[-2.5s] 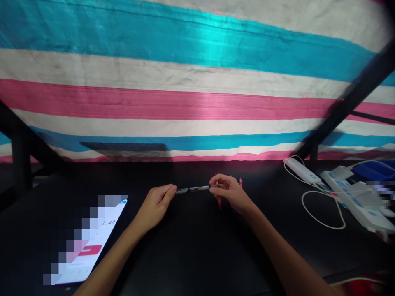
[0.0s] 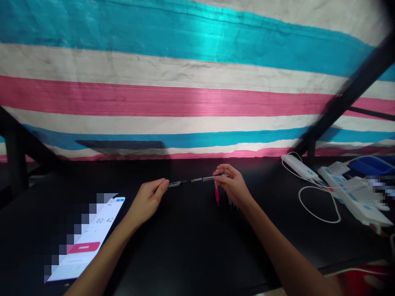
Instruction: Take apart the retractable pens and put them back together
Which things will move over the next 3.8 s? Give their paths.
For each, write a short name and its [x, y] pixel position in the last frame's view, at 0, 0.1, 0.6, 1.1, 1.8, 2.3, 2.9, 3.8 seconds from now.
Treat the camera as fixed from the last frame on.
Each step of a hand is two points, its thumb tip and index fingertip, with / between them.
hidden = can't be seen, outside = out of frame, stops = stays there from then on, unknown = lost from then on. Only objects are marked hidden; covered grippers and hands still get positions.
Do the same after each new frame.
grey retractable pen: [195, 180] [195, 180] [197, 182] [196, 186] [194, 191] [195, 189] [195, 189] [204, 189]
left hand: [169, 182]/[162, 196] [169, 182]/[162, 196] [171, 182]/[162, 196] [175, 185]/[168, 199] [180, 192]/[178, 190] [180, 192]/[178, 190] [179, 191]/[178, 189] [192, 202]/[194, 206]
right hand: [217, 179]/[219, 169] [217, 179]/[219, 169] [216, 179]/[218, 170] [209, 185]/[212, 175] [203, 189]/[206, 198] [202, 191]/[203, 192] [203, 194]/[204, 187] [207, 182]/[209, 183]

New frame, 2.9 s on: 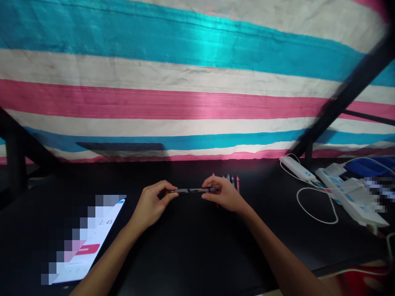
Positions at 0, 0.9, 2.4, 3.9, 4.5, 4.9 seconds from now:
grey retractable pen: [194, 190] [204, 190] [227, 186] [209, 183] [201, 185] [193, 182]
pink retractable pen: [215, 189] [215, 189] [215, 189] [215, 189] [215, 189] [198, 182]
bunch of blue and grey pens: [231, 186] [231, 186] [231, 186] [231, 186] [231, 186] [203, 182]
left hand: [179, 192]/[178, 191] [192, 203]/[193, 207] [197, 211]/[197, 210] [194, 209]/[194, 212] [193, 206]/[195, 192] [183, 193]/[189, 191]
right hand: [202, 195]/[203, 188] [206, 184]/[209, 185] [237, 160]/[238, 175] [208, 177]/[211, 168] [241, 181]/[244, 178] [189, 190]/[202, 173]

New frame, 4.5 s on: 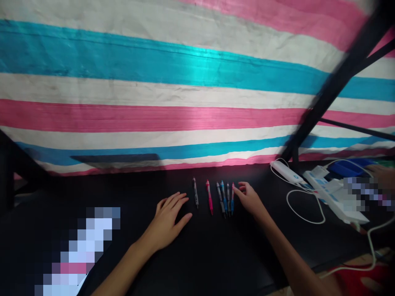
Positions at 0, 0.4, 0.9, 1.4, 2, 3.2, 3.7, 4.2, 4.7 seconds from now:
grey retractable pen: [196, 193] [188, 191] hidden hidden hidden [180, 203] [181, 206] [182, 203] [197, 205]
pink retractable pen: [210, 198] [192, 191] [187, 196] [183, 202] hidden [181, 198] stops
bunch of blue and grey pens: [226, 199] [197, 190] [190, 193] [182, 195] hidden [180, 191] stops
left hand: [188, 215]/[190, 200] [178, 202]/[184, 200] [172, 198]/[176, 194] [181, 207]/[180, 190] [180, 197]/[180, 188] [158, 189]/[154, 184] [180, 210]/[182, 209] [188, 204]/[183, 202] [181, 209]/[186, 201]
right hand: [234, 187]/[237, 184] [184, 198]/[197, 181] [175, 211]/[170, 199] [181, 208]/[183, 183] [178, 198]/[178, 184] [225, 175]/[224, 182] [207, 187]/[205, 182] [187, 204]/[185, 205] [199, 201]/[199, 213]

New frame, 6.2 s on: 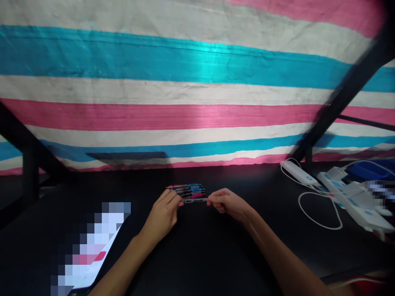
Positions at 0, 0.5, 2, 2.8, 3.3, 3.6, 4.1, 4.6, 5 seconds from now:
grey retractable pen: [201, 200] [200, 199] [204, 197] [203, 198] [203, 195] [204, 195] [203, 196] [204, 193] [206, 187]
left hand: [180, 201]/[182, 209] [181, 199]/[175, 212] [186, 205]/[187, 200] [182, 199]/[184, 196] [183, 199]/[185, 196] [183, 199]/[185, 195] [184, 199]/[186, 196] [181, 197]/[183, 195] [177, 194]/[178, 191]
right hand: [208, 197]/[210, 206] [208, 200]/[204, 200] [214, 197]/[210, 197] [211, 193]/[212, 205] [212, 195]/[210, 192] [212, 195]/[210, 191] [211, 196]/[210, 195] [215, 195]/[214, 192] [224, 186]/[224, 184]

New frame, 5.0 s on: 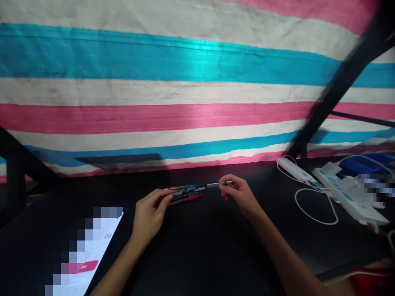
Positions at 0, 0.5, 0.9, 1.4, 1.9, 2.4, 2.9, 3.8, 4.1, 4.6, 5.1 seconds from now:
grey retractable pen: [202, 188] [201, 190] [201, 190] [200, 196] [200, 197] [199, 199] [199, 198] [199, 201] [199, 197] [198, 200] [200, 202]
left hand: [173, 197]/[174, 194] [172, 197]/[174, 193] [172, 197]/[174, 194] [178, 201]/[181, 197] [180, 203]/[181, 198] [179, 202]/[181, 198] [179, 203]/[180, 199] [179, 202]/[179, 200] [182, 202]/[183, 199] [178, 205]/[182, 201] [178, 208]/[186, 202]
right hand: [220, 187]/[220, 184] [221, 187]/[221, 185] [220, 188]/[219, 185] [209, 200]/[207, 196] [207, 200]/[208, 193] [206, 202]/[208, 199] [208, 197]/[207, 202] [206, 201]/[206, 204] [209, 198]/[206, 196] [208, 195]/[208, 208] [211, 191]/[210, 205]

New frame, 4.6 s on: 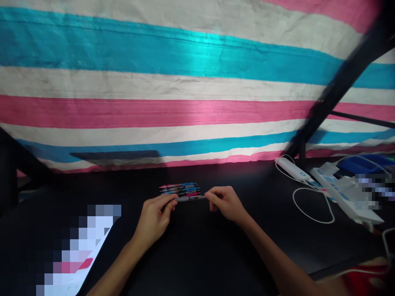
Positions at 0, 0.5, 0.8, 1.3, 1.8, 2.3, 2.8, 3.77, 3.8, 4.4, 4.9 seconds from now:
grey retractable pen: [196, 197] [198, 199] [215, 195] [232, 200] [234, 200] [231, 199] [227, 198] [223, 194] [223, 194] [220, 185] [220, 185]
pink retractable pen: [183, 197] [183, 197] [183, 197] [183, 197] [183, 197] [183, 197] [183, 197] [181, 199] [181, 198] [180, 196] [193, 191]
left hand: [175, 201]/[180, 198] [175, 205]/[183, 198] [203, 234]/[206, 219] [185, 207]/[187, 209] [186, 209]/[187, 211] [186, 209]/[187, 211] [183, 204]/[186, 202] [178, 203]/[180, 204] [178, 202]/[180, 203] [181, 199]/[179, 195] [176, 196]/[173, 192]
right hand: [206, 193]/[206, 205] [209, 188]/[208, 202] [220, 176]/[214, 180] [237, 170]/[239, 186] [234, 175]/[238, 187] [231, 174]/[235, 188] [228, 170]/[220, 180] [222, 191]/[219, 184] [221, 191]/[219, 184] [197, 200]/[194, 206] [209, 192]/[207, 195]

